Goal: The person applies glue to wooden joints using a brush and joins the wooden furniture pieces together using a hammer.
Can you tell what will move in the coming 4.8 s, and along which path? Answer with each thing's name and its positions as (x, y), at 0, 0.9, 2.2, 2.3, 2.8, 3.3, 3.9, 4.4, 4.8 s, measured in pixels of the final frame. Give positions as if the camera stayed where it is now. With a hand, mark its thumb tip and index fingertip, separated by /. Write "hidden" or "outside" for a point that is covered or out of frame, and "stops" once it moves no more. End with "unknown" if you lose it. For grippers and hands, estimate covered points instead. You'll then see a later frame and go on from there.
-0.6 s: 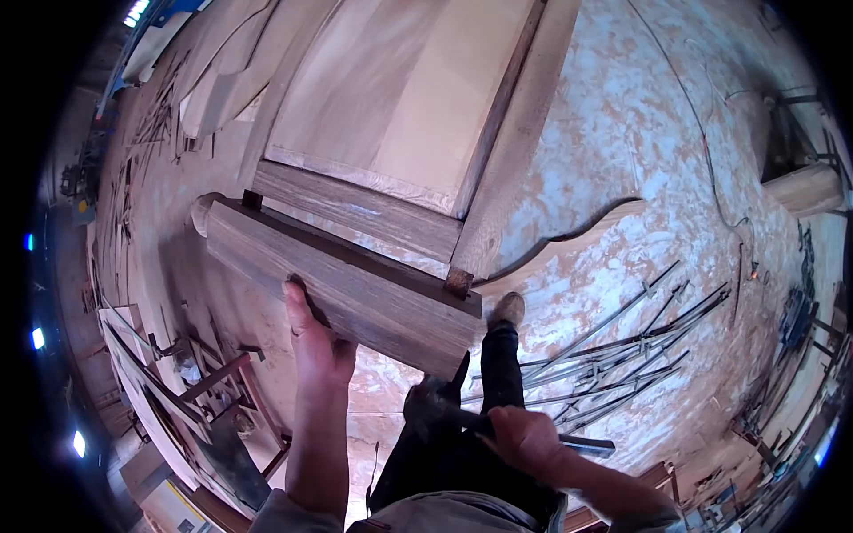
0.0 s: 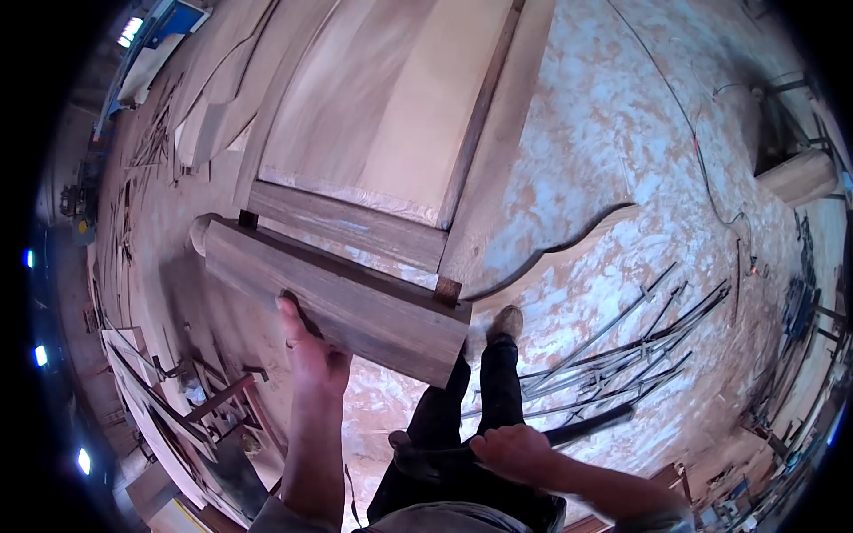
black claw hammer: (496, 449) (522, 385) (537, 372) (543, 374) (551, 391) (509, 442) (554, 434) (319, 449) (212, 359)
wooden post with turned knob: (331, 300) (336, 281) (341, 243) (339, 240) (333, 226) (319, 219) stops
left hand: (276, 301)/(312, 278) (280, 281)/(313, 257) (290, 238)/(333, 228) (291, 237)/(334, 229) (291, 230)/(337, 238) (285, 287)/(302, 280) (212, 123)/(215, 108) (312, 44)/(326, 9) (322, 41)/(342, 6)
right hand: (478, 462)/(489, 450) (507, 410)/(514, 398) (519, 384)/(535, 366) (524, 384)/(541, 365) (519, 411)/(536, 392) (494, 455)/(520, 448) (560, 419)/(556, 425) (373, 445)/(349, 434) (249, 359)/(231, 334)

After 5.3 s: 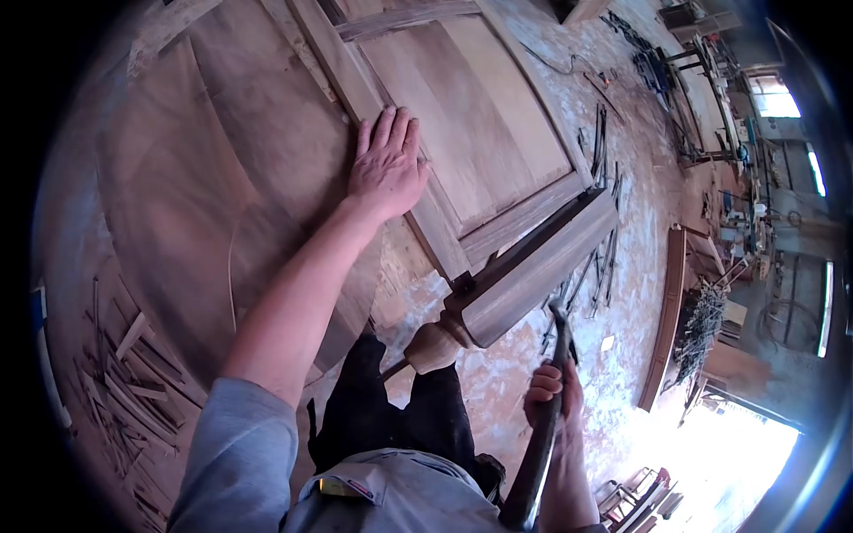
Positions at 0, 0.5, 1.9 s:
black claw hammer: (549, 406) (524, 404) (570, 360)
right hand: (572, 360)/(555, 364) (545, 358)/(530, 370) (586, 328)/(570, 336)

